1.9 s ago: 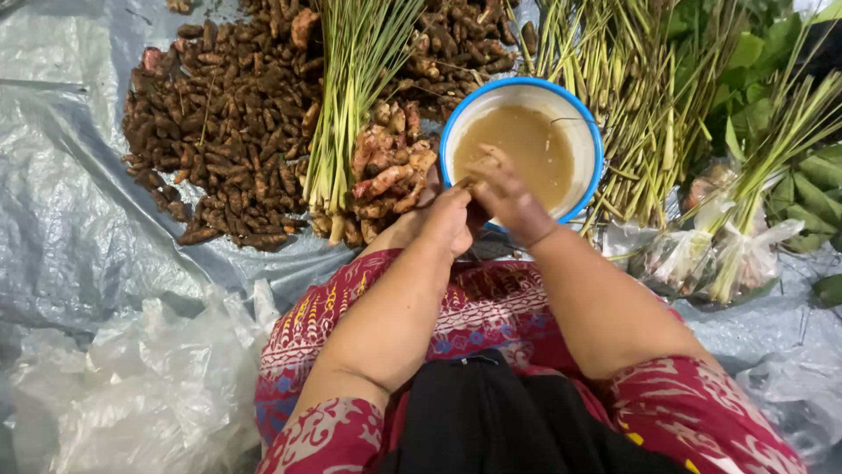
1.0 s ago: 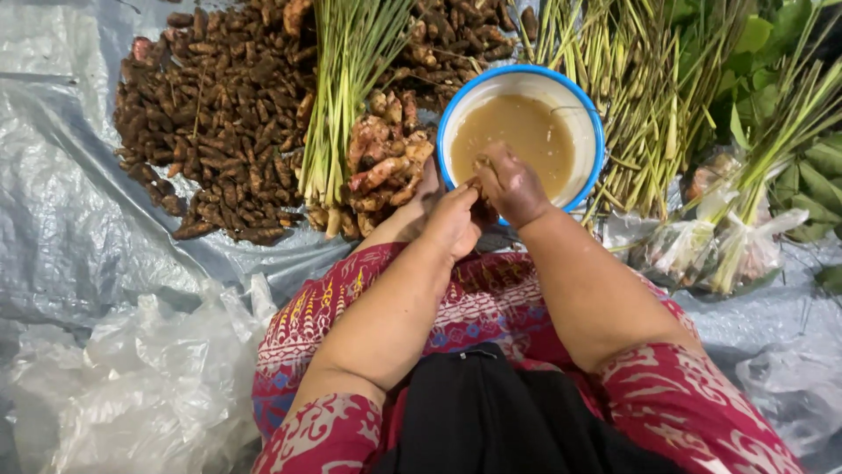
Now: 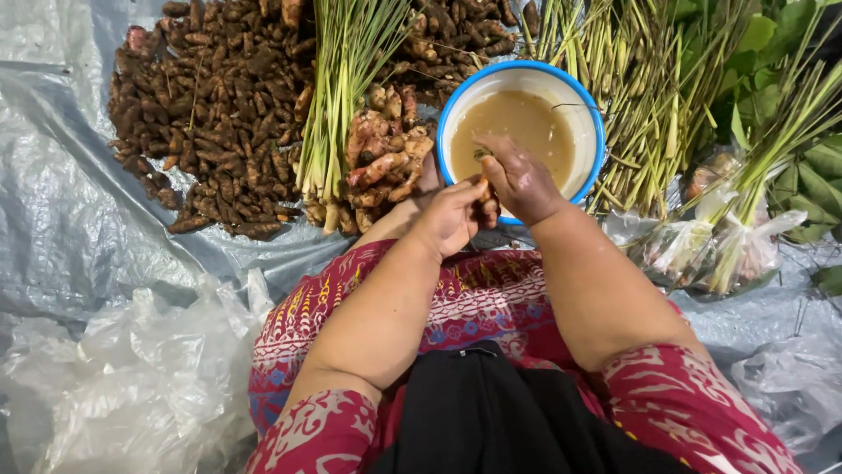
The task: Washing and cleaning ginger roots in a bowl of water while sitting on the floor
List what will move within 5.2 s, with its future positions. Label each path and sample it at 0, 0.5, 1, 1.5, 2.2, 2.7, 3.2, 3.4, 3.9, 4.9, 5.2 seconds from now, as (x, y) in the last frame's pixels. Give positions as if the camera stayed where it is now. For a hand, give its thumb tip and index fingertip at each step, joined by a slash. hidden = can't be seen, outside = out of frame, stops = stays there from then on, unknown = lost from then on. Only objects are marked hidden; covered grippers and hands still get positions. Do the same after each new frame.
wad of scrubbing fibers: (484, 158) (526, 156) (514, 154) (504, 165) (521, 156) (470, 180) (495, 170) (506, 165) (466, 178) (510, 177) (515, 156)
small orange root: (485, 192) (489, 175) (510, 183) (494, 188) (509, 182) (475, 193) (490, 195) (498, 193) (474, 188) (496, 181) (503, 174)
left hand: (486, 184)/(485, 188) (491, 182)/(494, 181) (515, 198)/(513, 183) (498, 192)/(488, 180) (509, 203)/(501, 195) (484, 188)/(487, 175) (505, 204)/(498, 201) (512, 207)/(506, 203) (488, 193)/(490, 177) (492, 197)/(497, 193) (498, 193)/(505, 181)
right hand: (484, 156)/(473, 136) (538, 127)/(511, 121) (519, 133)/(512, 146) (501, 154)/(503, 157) (526, 131)/(518, 144) (477, 170)/(462, 154) (481, 168)/(479, 162) (500, 151)/(502, 165) (476, 172)/(459, 150) (505, 145)/(501, 153) (531, 127)/(498, 158)

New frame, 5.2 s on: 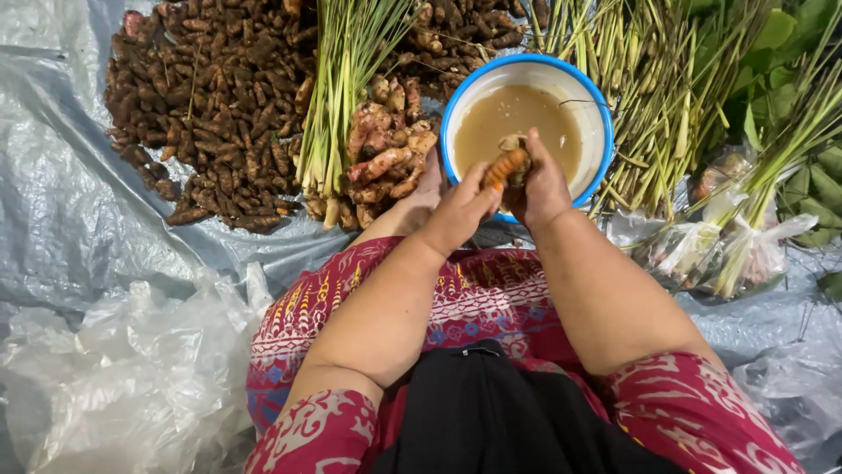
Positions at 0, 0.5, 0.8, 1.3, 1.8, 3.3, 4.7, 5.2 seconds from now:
white bowl with blue rim: (526, 138) (526, 138) (526, 138) (526, 138) (526, 138) (524, 137) (520, 109) (520, 109)
wad of scrubbing fibers: (516, 151) (510, 160) (510, 166) (510, 178) (516, 177) (605, 123) (618, 101) (545, 146)
small orange root: (503, 170) (496, 158) (473, 168) (490, 181) (498, 163) (501, 212) (498, 169) (292, 212)
left hand: (497, 190)/(504, 177) (497, 185)/(480, 194) (476, 169)/(471, 177) (486, 179)/(486, 175) (493, 181)/(489, 160) (503, 217)/(496, 225) (493, 179)/(491, 161) (293, 219)/(297, 228)
right hand: (532, 123)/(498, 154) (480, 177)/(486, 146) (493, 181)/(481, 166) (487, 205)/(490, 193) (520, 128)/(509, 139) (588, 127)/(587, 121) (614, 92)/(615, 69) (535, 136)/(531, 115)

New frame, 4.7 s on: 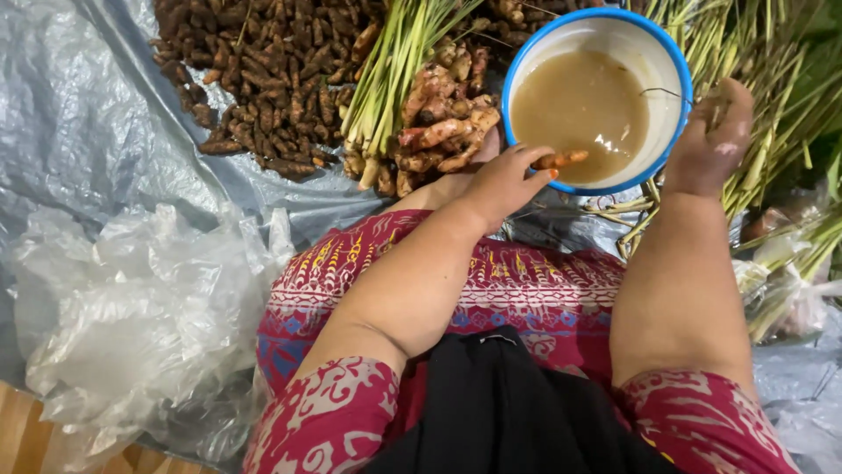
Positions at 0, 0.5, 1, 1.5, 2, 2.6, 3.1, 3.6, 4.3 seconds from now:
wad of scrubbing fibers: (712, 113) (630, 147) (569, 184) (568, 166) (569, 165) (568, 161) (564, 158) (563, 158) (581, 158)
small orange root: (562, 161) (342, 162) (336, 201) (329, 195) stops
left hand: (553, 171)/(553, 151) (339, 171)/(340, 181) (340, 203)/(324, 196) (299, 172)/(297, 183) (299, 143)/(300, 160) (316, 130)/(320, 98) (320, 123)/(319, 108) (292, 98)/(299, 97) (365, 56)/(373, 48)
right hand: (708, 103)/(720, 77) (620, 133)/(624, 109) (560, 172)/(561, 153) (561, 150)/(560, 132) (561, 149)/(561, 132) (559, 147)/(559, 131) (556, 146)/(554, 130) (554, 146)/(552, 129) (578, 139)/(580, 125)

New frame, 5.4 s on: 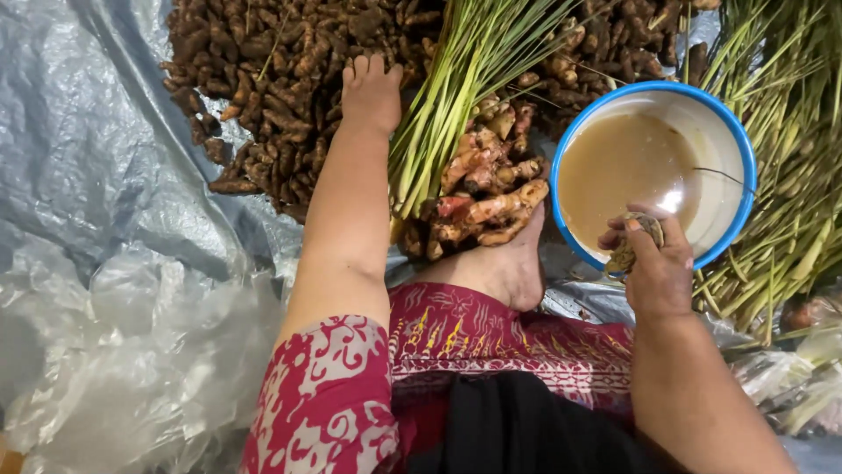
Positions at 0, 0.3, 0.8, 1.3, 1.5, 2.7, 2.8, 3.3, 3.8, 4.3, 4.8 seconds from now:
wad of scrubbing fibers: (635, 240) (639, 234) (645, 233) (616, 223) (636, 211) (667, 210) (669, 212) (670, 209) (628, 236) (645, 214) (671, 213)
long knobby orange root: hidden (394, 71) (568, 148) (595, 226) (610, 239) (594, 229) (596, 231) (601, 232) (597, 237) (615, 252) (638, 249)
left hand: (386, 98)/(399, 68) (390, 90)/(390, 75) (557, 155)/(561, 146) (605, 232)/(601, 211) (606, 247)/(613, 220) (597, 250)/(597, 227) (597, 254)/(600, 232) (601, 256)/(602, 229) (610, 257)/(607, 239) (619, 268)/(614, 261) (623, 270)/(636, 247)
right hand: (631, 222)/(632, 207) (634, 219)/(637, 204) (673, 215)/(665, 197) (612, 228)/(617, 192) (631, 213)/(639, 184) (679, 191)/(671, 189) (689, 191)/(680, 188) (675, 196)/(673, 185) (631, 219)/(645, 184) (653, 198)/(654, 180) (693, 192)/(687, 180)

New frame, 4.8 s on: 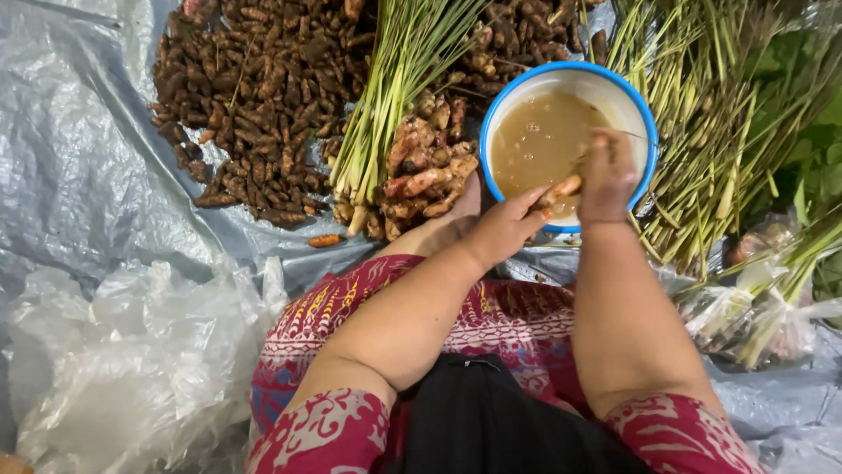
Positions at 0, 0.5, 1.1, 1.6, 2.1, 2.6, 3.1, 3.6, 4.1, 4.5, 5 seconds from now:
wad of scrubbing fibers: (588, 161) (545, 163) (544, 168) (558, 174) (548, 178) (620, 164) (544, 172) (531, 180) (559, 175) (613, 157) (582, 165)
long knobby orange root: (559, 192) (531, 190) (529, 187) (538, 192) (532, 198) (556, 185) (535, 164) (514, 160) (535, 177) (542, 160) (556, 188)
left hand: (548, 212)/(558, 191) (551, 212)/(548, 203) (537, 191)/(543, 169) (530, 210)/(535, 186) (545, 205)/(539, 208) (555, 203)/(548, 195) (525, 211)/(525, 172) (511, 159)/(517, 164) (539, 181)/(537, 182) (534, 190)/(531, 170) (552, 207)/(552, 181)
right hand: (602, 139)/(595, 130) (535, 163)/(535, 134) (538, 162)/(537, 136) (565, 146)/(545, 138) (548, 160)/(545, 154) (643, 136)/(628, 145) (526, 186)/(539, 141) (518, 190)/(513, 158) (557, 147)/(551, 147) (648, 130)/(622, 120) (603, 138)/(586, 149)

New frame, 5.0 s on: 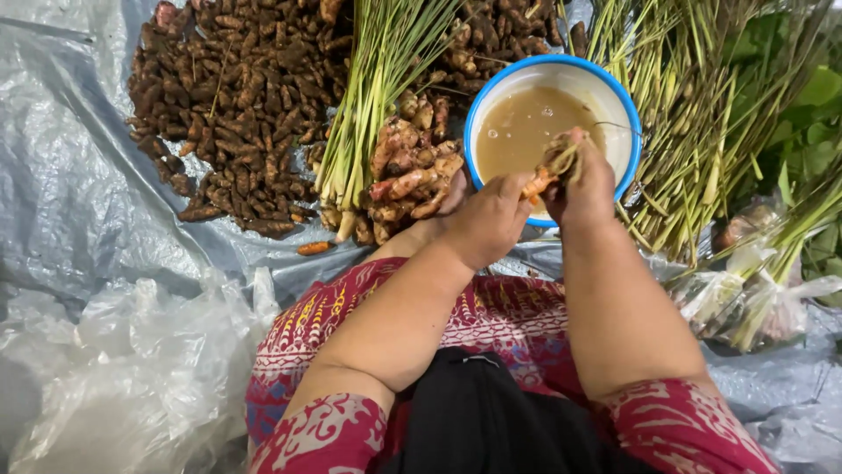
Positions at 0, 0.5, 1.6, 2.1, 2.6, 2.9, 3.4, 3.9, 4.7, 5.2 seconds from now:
wad of scrubbing fibers: (562, 159) (555, 172) (595, 150) (560, 163) (536, 160) (560, 171) (587, 155) (564, 159) (570, 158) (560, 153)
long knobby orange root: (537, 184) (525, 167) (542, 171) (530, 177) (514, 170) (529, 173) (318, 177) (323, 246) stops
left hand: (533, 203)/(533, 177) (511, 176)/(517, 164) (527, 193)/(532, 166) (512, 184)/(508, 182) (511, 186)/(513, 174) (523, 181)/(527, 157) (325, 178)/(324, 174) (320, 232)/(309, 239) (293, 187)/(297, 189) (304, 176)/(306, 155)
right hand: (581, 131)/(565, 143) (563, 142)/(559, 147) (631, 115)/(583, 110) (555, 141)/(559, 144) (519, 155)/(530, 149) (557, 134)/(555, 138) (604, 120)/(599, 132) (577, 127)/(577, 131) (591, 127)/(584, 130) (566, 142)/(578, 127)

